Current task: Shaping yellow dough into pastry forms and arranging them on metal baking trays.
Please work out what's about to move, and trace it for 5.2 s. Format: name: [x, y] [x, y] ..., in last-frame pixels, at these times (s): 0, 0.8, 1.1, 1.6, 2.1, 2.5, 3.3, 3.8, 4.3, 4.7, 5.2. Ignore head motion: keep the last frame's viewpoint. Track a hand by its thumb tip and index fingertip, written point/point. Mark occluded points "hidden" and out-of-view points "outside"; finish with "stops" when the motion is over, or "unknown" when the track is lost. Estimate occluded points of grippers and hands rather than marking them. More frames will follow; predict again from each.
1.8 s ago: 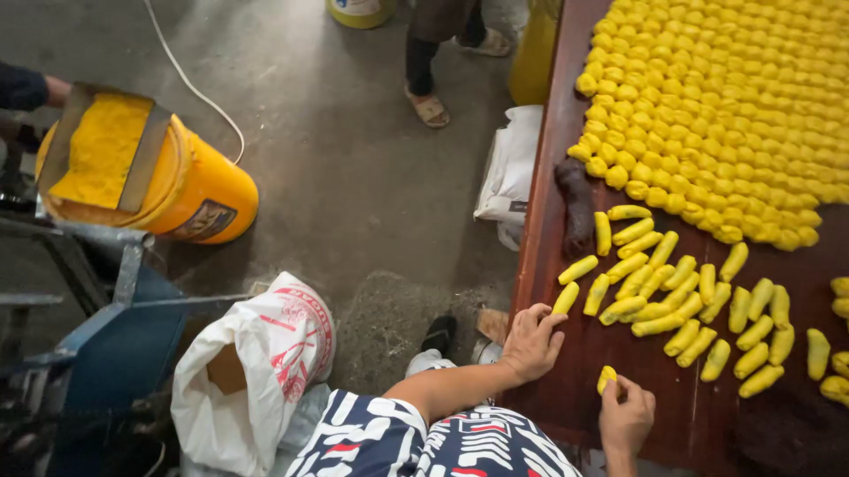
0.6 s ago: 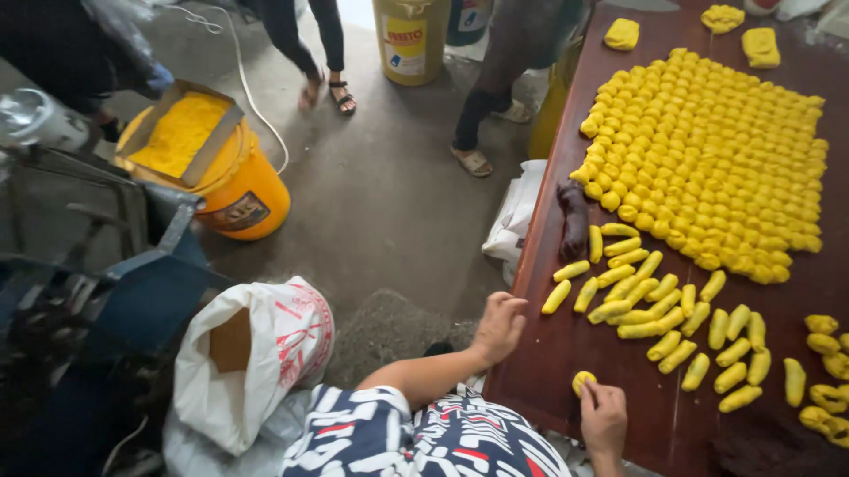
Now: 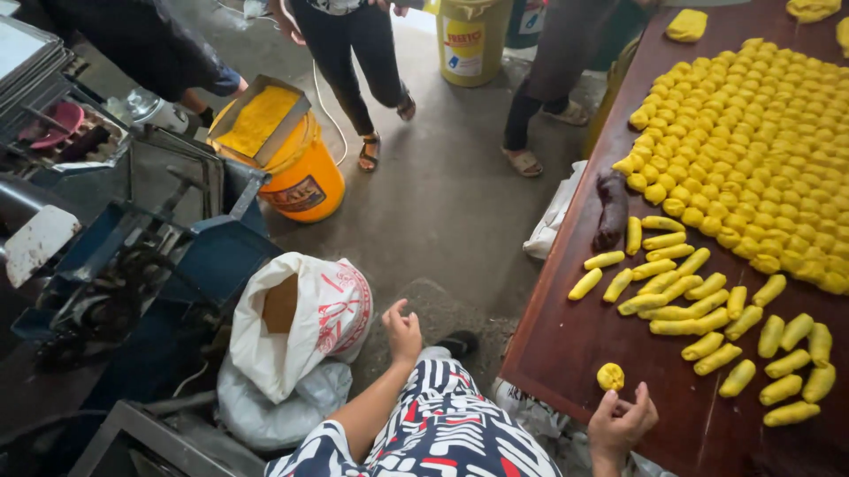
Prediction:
yellow utility knife: hidden [358, 128] [351, 148] [374, 175] [467, 210] [506, 234] [516, 244] [537, 286] [532, 320] [523, 321] [522, 319]
clear plastic knife package: hidden [366, 137] [359, 154] [379, 184] [469, 222] [503, 249] [513, 258] [534, 291] [527, 329] [518, 330] [518, 328]
left hand: [414, 316]/[405, 301] [336, 134]/[340, 128] [360, 162]/[349, 150] [381, 192]/[374, 177] [468, 229]/[465, 208] [509, 260]/[507, 235] [518, 277]/[519, 245] [525, 318]/[532, 286] [513, 340]/[521, 318] [508, 341]/[511, 325] [497, 332]/[500, 318]
right hand: [611, 392]/[642, 382] [605, 401]/[634, 394] [599, 400]/[627, 393] [600, 382]/[623, 376] [554, 322]/[542, 314] [522, 321]/[513, 289] [521, 329]/[516, 317] [572, 338]/[535, 307] [535, 324]/[535, 295] [534, 324]/[527, 294] [529, 325]/[525, 300]

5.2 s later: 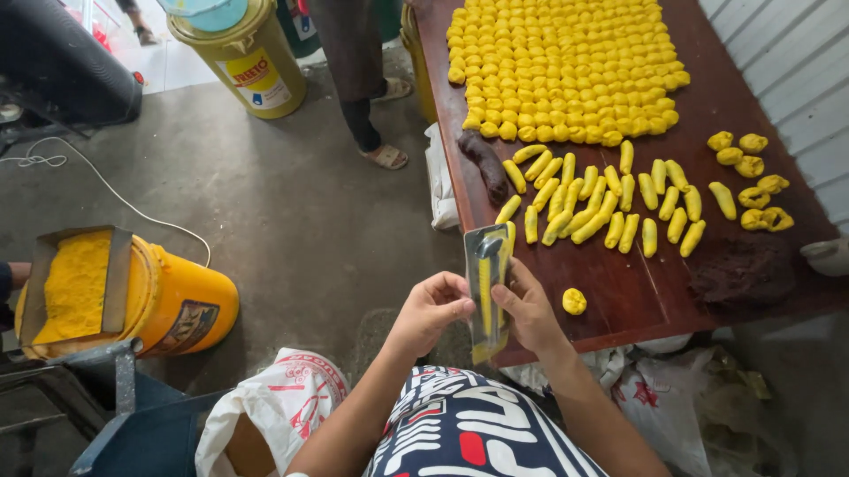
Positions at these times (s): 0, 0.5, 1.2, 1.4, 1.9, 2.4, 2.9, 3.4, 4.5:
yellow utility knife: [490, 282] [493, 278] [522, 253] [512, 243] [493, 233] [496, 230] [488, 224] [487, 237] [468, 214]
clear plastic knife package: [488, 291] [490, 285] [522, 260] [510, 251] [500, 234] [503, 236] [502, 233] [522, 221] [558, 222]
left hand: [468, 303]/[467, 289] [456, 292]/[466, 283] [496, 286]/[505, 261] [482, 267]/[480, 261] [479, 251]/[485, 222] [493, 253]/[488, 240] [490, 245]/[478, 238] [478, 243]/[474, 246] [467, 232]/[467, 218]
right hand: [498, 285]/[489, 261] [490, 282]/[494, 271] [497, 271]/[516, 246] [498, 256]/[518, 222] [498, 237]/[496, 211] [502, 237]/[491, 216] [497, 235]/[496, 211] [517, 225]/[535, 199] [555, 214]/[564, 198]

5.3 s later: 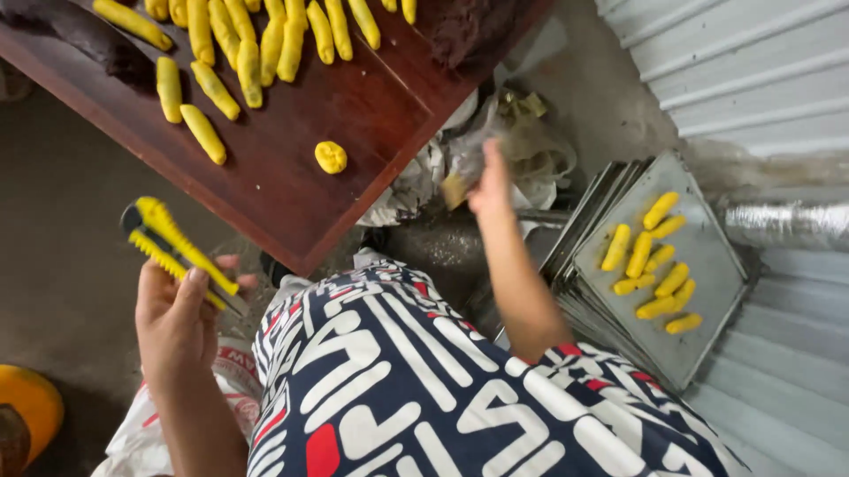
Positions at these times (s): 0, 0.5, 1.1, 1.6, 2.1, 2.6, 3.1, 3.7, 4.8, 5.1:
yellow utility knife: [179, 252] [415, 189] [418, 120] [444, 134] [395, 153] [402, 157] [354, 198] [426, 190] [435, 150] [412, 153]
yellow dough roll: [203, 134] [203, 134] [203, 134] [203, 134] [203, 134] [203, 134] [203, 134] [203, 134] [365, 114] [369, 100]
left hand: [194, 275]/[188, 255] [416, 203]/[393, 183] [265, 316]/[279, 299] [221, 236]/[202, 213] [367, 158]/[379, 93] [386, 160]/[401, 118] [335, 206]/[355, 169] [378, 147]/[384, 119] [371, 133]/[362, 120] [353, 94]/[347, 87]
right hand: [495, 138]/[481, 141] [419, 204]/[404, 177] [426, 153]/[425, 116] [464, 140]/[444, 124] [426, 187]/[389, 148] [439, 177]/[408, 170] [368, 208]/[341, 185] [439, 192]/[416, 184] [454, 178]/[457, 125] [417, 179]/[405, 131]

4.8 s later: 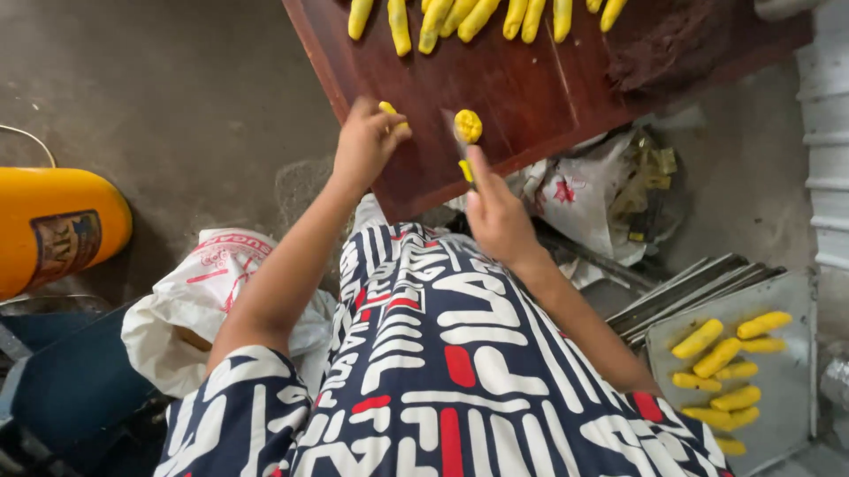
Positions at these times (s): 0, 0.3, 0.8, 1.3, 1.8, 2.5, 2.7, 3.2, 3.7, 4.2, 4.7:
yellow utility knife: [466, 164] [446, 159] [436, 149] [426, 146] [528, 107] [546, 110] stops
yellow dough roll: [391, 115] [403, 102] [403, 97] [400, 103] [397, 107] [358, 193] [346, 205] [366, 142] stops
metal baking tray: [732, 378] [732, 378] [732, 378] [732, 378] [732, 378] [732, 378] [732, 378] [732, 378] [802, 337] [760, 346] [697, 330]
yellow dough roll: [707, 416] [707, 416] [707, 416] [707, 416] [707, 416] [707, 416] [707, 416] [707, 416] [707, 416] [806, 428] [684, 454]
yellow dough roll: [698, 338] [698, 338] [698, 338] [698, 338] [698, 338] [698, 338] [698, 338] [698, 338] [698, 338] [735, 322] [593, 325]
left hand: [408, 135]/[403, 121] [400, 95]/[397, 88] [402, 88]/[397, 85] [399, 89]/[395, 87] [404, 109]/[395, 95] [329, 178]/[334, 169] [321, 199]/[325, 176] [376, 229]/[366, 209] [678, 278]/[679, 257] [639, 287]/[659, 267] [523, 293]/[567, 260]
right hand: [475, 196]/[486, 143] [442, 188]/[437, 139] [430, 178]/[423, 127] [426, 179]/[417, 129] [516, 129]/[530, 102] [371, 201]/[369, 184] [361, 219]/[359, 205] [506, 269]/[509, 247] [718, 403]/[709, 407] [690, 425]/[688, 424] [666, 432]/[696, 396]

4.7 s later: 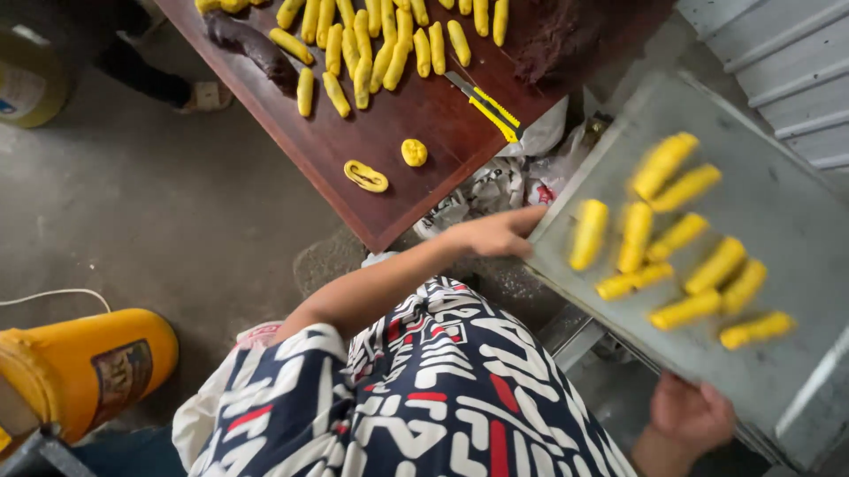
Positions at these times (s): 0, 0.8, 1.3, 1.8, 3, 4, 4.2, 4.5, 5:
yellow dough roll: [366, 176] [366, 176] [366, 176] hidden [386, 217] [760, 178] [739, 171] [744, 323] [744, 323]
metal baking tray: [703, 258] [614, 60] [585, 36] [571, 39] [630, 100] stops
yellow dough roll: [686, 310] [630, 104] [579, 88] [568, 87] [550, 37] [550, 37] [550, 37] [550, 37] [620, 33]
yellow dough roll: [589, 235] [522, 69] [491, 44] [482, 47] [561, 37] stops
left hand: [533, 258]/[570, 223] [483, 109]/[500, 76] [435, 66]/[437, 61] [435, 69]/[440, 70] [372, 196]/[365, 182] [414, 182]/[417, 168] [404, 180]/[405, 170] [483, 119]/[487, 98] [603, 42]/[606, 17]
right hand: [709, 390]/[733, 351] [635, 183]/[644, 152] [596, 153]/[595, 132] [592, 139]/[585, 139] [418, 203]/[429, 190] [767, 191]/[772, 186] [749, 182]/[750, 191] [679, 128]/[685, 120] [548, 162]/[552, 152]

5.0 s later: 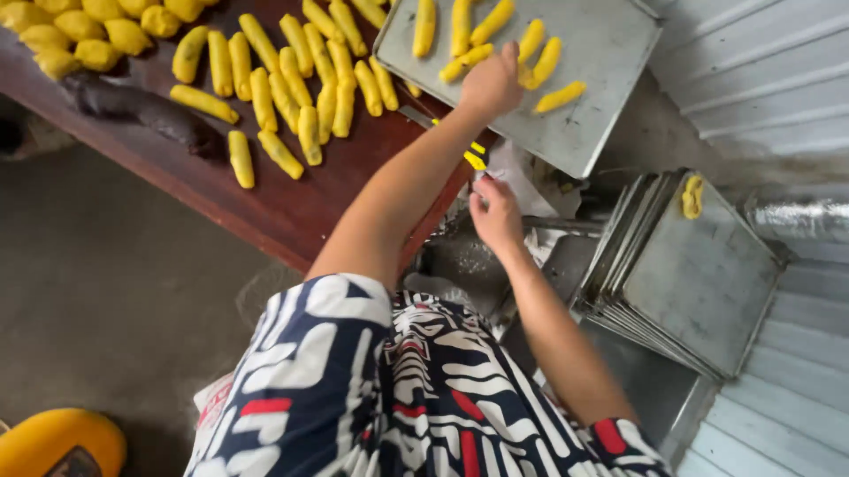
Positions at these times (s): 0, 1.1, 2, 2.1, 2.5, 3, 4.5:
yellow utility knife: [470, 154] [371, 274] [305, 281] [309, 277] [315, 270] [326, 241] [389, 214]
yellow dough roll: [523, 76] [309, 256] [285, 249] [286, 248] [288, 248] [303, 253] [718, 293]
left hand: [512, 77]/[511, 55] [348, 272]/[345, 259] [295, 229]/[292, 221] [295, 227]/[293, 221] [294, 229]/[292, 223] [326, 249]/[311, 233] [682, 275]/[699, 262]
right hand: [473, 198]/[476, 188] [412, 258]/[417, 215] [359, 277]/[323, 250] [362, 275]/[325, 250] [359, 272]/[323, 248] [366, 255]/[346, 224] [699, 286]/[715, 284]

